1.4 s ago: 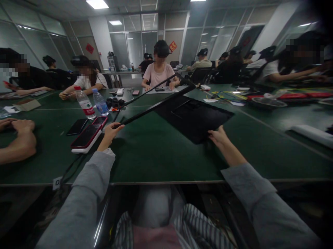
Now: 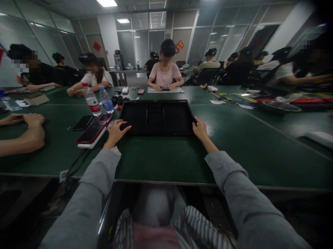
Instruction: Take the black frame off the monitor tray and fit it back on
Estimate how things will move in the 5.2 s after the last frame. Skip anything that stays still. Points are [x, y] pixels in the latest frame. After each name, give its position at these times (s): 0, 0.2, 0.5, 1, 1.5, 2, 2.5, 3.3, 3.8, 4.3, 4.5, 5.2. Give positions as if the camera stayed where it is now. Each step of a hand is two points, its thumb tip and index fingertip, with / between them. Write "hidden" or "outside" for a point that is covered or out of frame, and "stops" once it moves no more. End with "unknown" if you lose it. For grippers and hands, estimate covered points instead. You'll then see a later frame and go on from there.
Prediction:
left hand: [129, 127]/[126, 124] [123, 124]/[119, 120] [121, 123]/[119, 123] [118, 124]/[116, 124] [136, 122]/[134, 117] [145, 126]/[142, 122] [146, 126]/[140, 120] [145, 127]/[141, 121] [123, 124]/[120, 118] [118, 124]/[116, 122] [119, 124]/[118, 122] [113, 123]/[109, 119]
right hand: [192, 122]/[192, 116] [193, 123]/[193, 117] [192, 123]/[192, 117] [192, 124]/[192, 117] [175, 123]/[178, 115] [167, 126]/[168, 119] [166, 127]/[168, 119] [166, 127]/[167, 120] [171, 126]/[167, 123] [191, 121]/[195, 115] [189, 123]/[190, 117] [191, 125]/[191, 118]

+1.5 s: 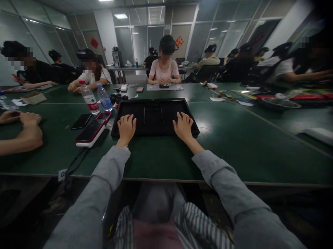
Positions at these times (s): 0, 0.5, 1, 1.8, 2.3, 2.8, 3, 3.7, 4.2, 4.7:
left hand: [135, 120]/[133, 115] [144, 124]/[141, 120] [145, 124]/[139, 118] [144, 125]/[140, 119] [121, 122]/[118, 116] [117, 123]/[115, 120] [117, 123]/[116, 121] [112, 122]/[108, 117] [113, 119]/[115, 114] [116, 114]/[110, 116]
right hand: [175, 121]/[177, 113] [167, 124]/[167, 117] [165, 125]/[167, 117] [165, 125]/[166, 118] [170, 124]/[167, 120] [190, 118]/[195, 112] [188, 120]/[189, 114] [190, 122]/[190, 115] [188, 121]/[190, 114] [191, 122]/[192, 115]

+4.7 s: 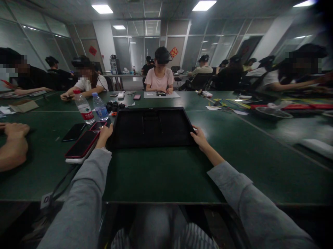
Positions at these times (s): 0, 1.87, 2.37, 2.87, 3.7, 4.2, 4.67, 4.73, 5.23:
black rectangular bezel frame: [151, 127] [153, 129] [161, 125] [217, 121] [261, 130] [240, 95] [169, 103] [162, 104] [158, 118]
black monitor back tray: [151, 127] [153, 129] [161, 126] [217, 123] [258, 133] [256, 135] stops
left hand: [112, 124]/[105, 126] [118, 132]/[116, 128] [114, 130]/[113, 127] [114, 131]/[114, 128] [115, 131]/[116, 129] [115, 131]/[116, 130] [113, 125]/[109, 123] [112, 124]/[108, 123] [115, 127]/[114, 127]
right hand: [190, 133]/[190, 126] [189, 132]/[190, 125] [195, 130]/[196, 123] [237, 138]/[254, 137] [279, 152]/[305, 157] [235, 131]/[257, 118] [209, 126]/[223, 113] [207, 127]/[220, 113] unknown

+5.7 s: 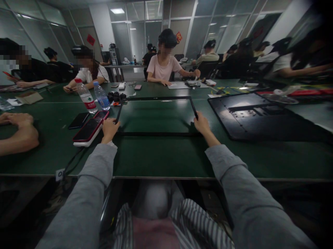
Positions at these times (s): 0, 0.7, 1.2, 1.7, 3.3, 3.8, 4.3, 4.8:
black rectangular bezel frame: [157, 116] [156, 121] [157, 122] [156, 121] [164, 102] [143, 75] [147, 75] [151, 73]
left hand: [119, 122]/[118, 120] [121, 125]/[120, 124] [121, 124]/[120, 123] [120, 124]/[119, 123] [132, 122]/[128, 125] [122, 113]/[120, 120] stops
right hand: [195, 118]/[196, 111] [193, 121]/[193, 117] [194, 124]/[196, 121] [194, 122]/[195, 120] [224, 111]/[233, 102] unknown

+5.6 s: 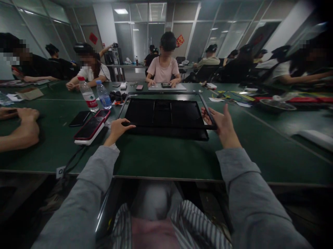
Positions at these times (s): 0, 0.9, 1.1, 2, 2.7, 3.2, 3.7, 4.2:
black rectangular bezel frame: [164, 109] [163, 115] [163, 115] [164, 115] [161, 118] stops
left hand: [134, 126]/[130, 124] [137, 131]/[134, 129] [132, 123]/[128, 117] [124, 123]/[123, 120] [125, 120]/[124, 121] [124, 119]/[121, 118] [123, 119]/[121, 117] [131, 118]/[127, 110]
right hand: [212, 107]/[204, 109] [201, 123]/[203, 116] [201, 124]/[203, 117] [199, 122]/[201, 115] [199, 121]/[199, 116] [196, 117]/[197, 111] [198, 122]/[199, 116] [185, 122]/[189, 113]

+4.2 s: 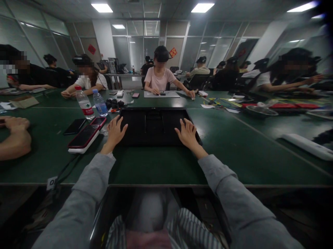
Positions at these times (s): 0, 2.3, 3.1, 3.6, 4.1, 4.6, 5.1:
black rectangular bezel frame: [155, 126] hidden hidden hidden [183, 106] [155, 125] [155, 130]
black monitor back tray: [155, 127] hidden hidden [245, 128] stops
left hand: [126, 125]/[122, 118] [117, 125]/[115, 122] [115, 127]/[115, 123] [116, 126]/[114, 123] [117, 124]/[113, 120] [120, 129]/[119, 128] [121, 132]/[119, 132]

